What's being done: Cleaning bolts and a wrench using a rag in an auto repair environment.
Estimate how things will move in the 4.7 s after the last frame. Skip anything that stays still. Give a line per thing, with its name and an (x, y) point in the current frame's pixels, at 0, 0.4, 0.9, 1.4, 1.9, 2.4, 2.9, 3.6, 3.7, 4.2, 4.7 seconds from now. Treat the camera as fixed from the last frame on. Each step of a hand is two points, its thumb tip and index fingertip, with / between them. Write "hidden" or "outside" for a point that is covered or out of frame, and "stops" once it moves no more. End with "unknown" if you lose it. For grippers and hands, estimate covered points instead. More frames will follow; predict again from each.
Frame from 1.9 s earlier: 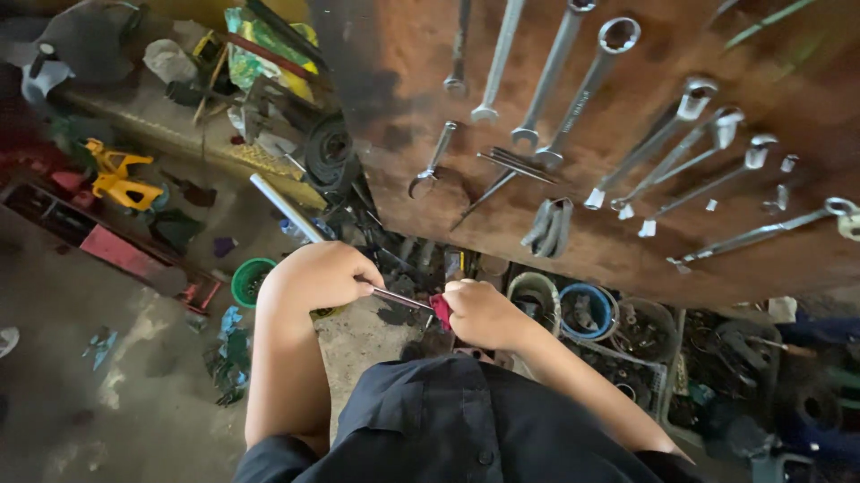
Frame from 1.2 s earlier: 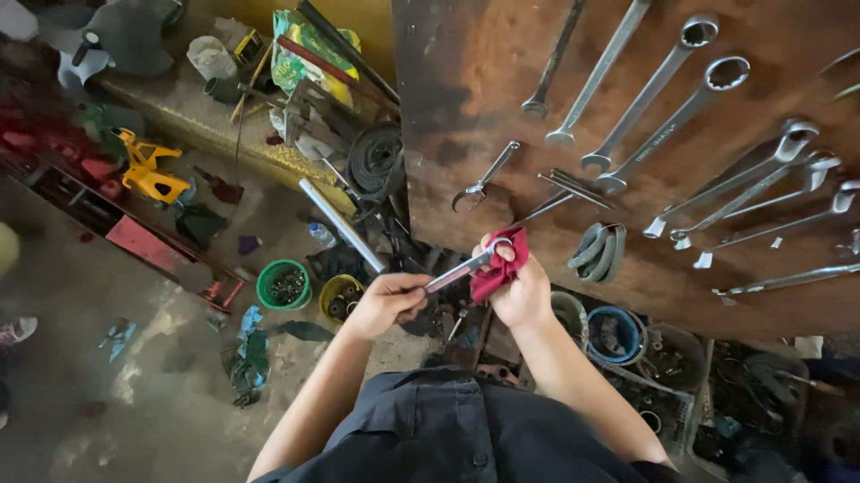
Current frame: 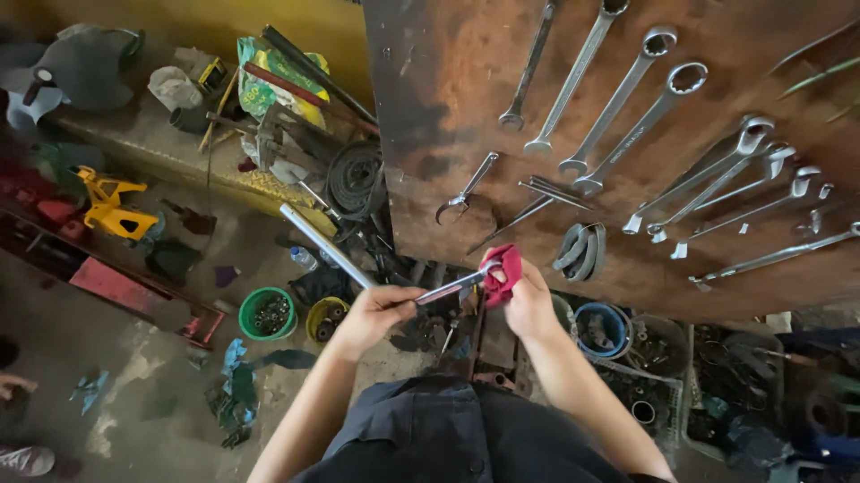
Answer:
silver combination wrench: (445, 290) (425, 300) (449, 277) (422, 299) (436, 264) (483, 288) (525, 265) (579, 264) (588, 268) (584, 271) (617, 272)
red rag: (503, 274) (475, 292) (490, 273) (482, 284) (502, 270) (514, 263) (503, 291) (563, 295) (576, 297) (599, 319) (643, 316)
left hand: (412, 306)/(424, 293) (395, 304)/(410, 294) (419, 296)/(431, 285) (387, 309)/(402, 294) (410, 296)/(423, 284) (462, 306)/(462, 313) (472, 299)/(475, 282) (537, 287)/(540, 278) (546, 286)/(554, 286) (590, 263)/(600, 275) (610, 255)/(623, 269)
right hand: (505, 266)/(496, 265) (483, 293)/(489, 292) (499, 251)/(493, 255) (485, 274)/(477, 286) (518, 250)/(498, 245) (524, 251)/(506, 248) (504, 286)/(489, 290) (563, 296)/(553, 293) (573, 300)/(565, 295) (611, 329)/(603, 319) (653, 333)/(656, 319)

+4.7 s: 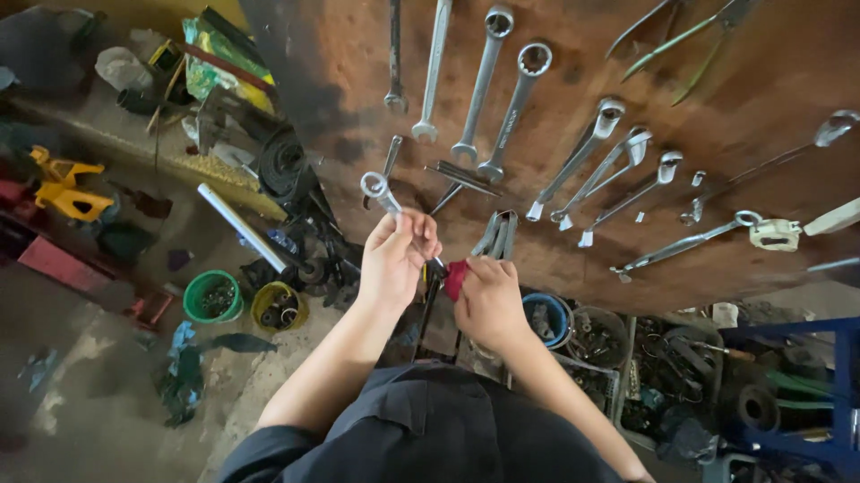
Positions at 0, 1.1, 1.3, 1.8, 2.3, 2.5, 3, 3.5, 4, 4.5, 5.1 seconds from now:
silver combination wrench: (410, 231) (374, 228) (379, 232) (384, 234) (376, 239) (388, 237) (395, 236) (420, 214) (459, 42) outside outside
red rag: (457, 279) (489, 275) (469, 275) (437, 298) (436, 286) (429, 303) (456, 283) (421, 255) (455, 121) outside outside
left hand: (403, 214)/(415, 227) (342, 208)/(363, 223) (345, 210)/(365, 226) (357, 204)/(373, 229) (347, 215)/(369, 234) (371, 207)/(382, 231) (390, 214)/(408, 227) (418, 192)/(450, 200) (450, 7)/(499, 1) outside outside
right hand: (465, 295)/(467, 281) (504, 262)/(490, 262) (483, 267)/(461, 259) (442, 304)/(432, 311) (440, 284)/(431, 284) (430, 304)/(422, 311) (460, 289)/(446, 280) (426, 257)/(412, 257) (460, 124)/(441, 125) outside outside

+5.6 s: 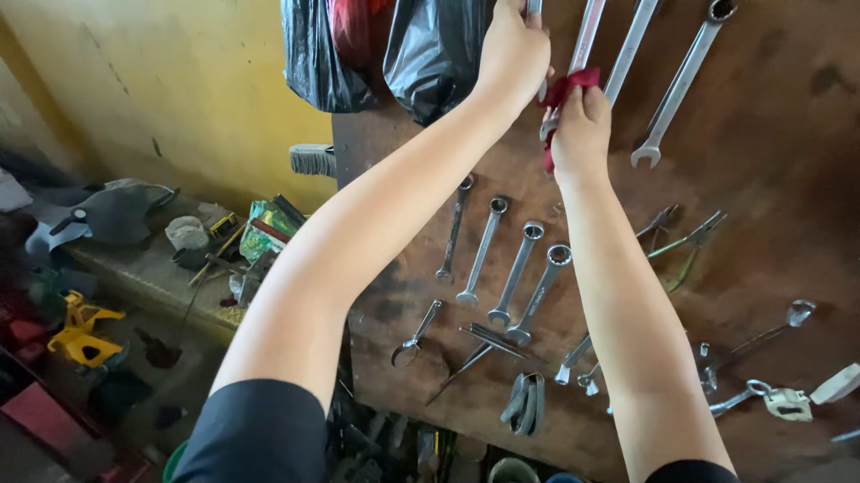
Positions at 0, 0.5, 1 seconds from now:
silver combination wrench: (579, 56) (527, 28) (527, 10)
red rag: (570, 90) (538, 22) (535, 23)
silver combination wrench: (535, 16) (498, 45) (510, 24)
left hand: (536, 14)/(534, 8) (498, 61)/(499, 57) (509, 24)/(511, 22)
right hand: (575, 80)/(557, 92) (545, 18)/(527, 35) (531, 22)/(519, 37)

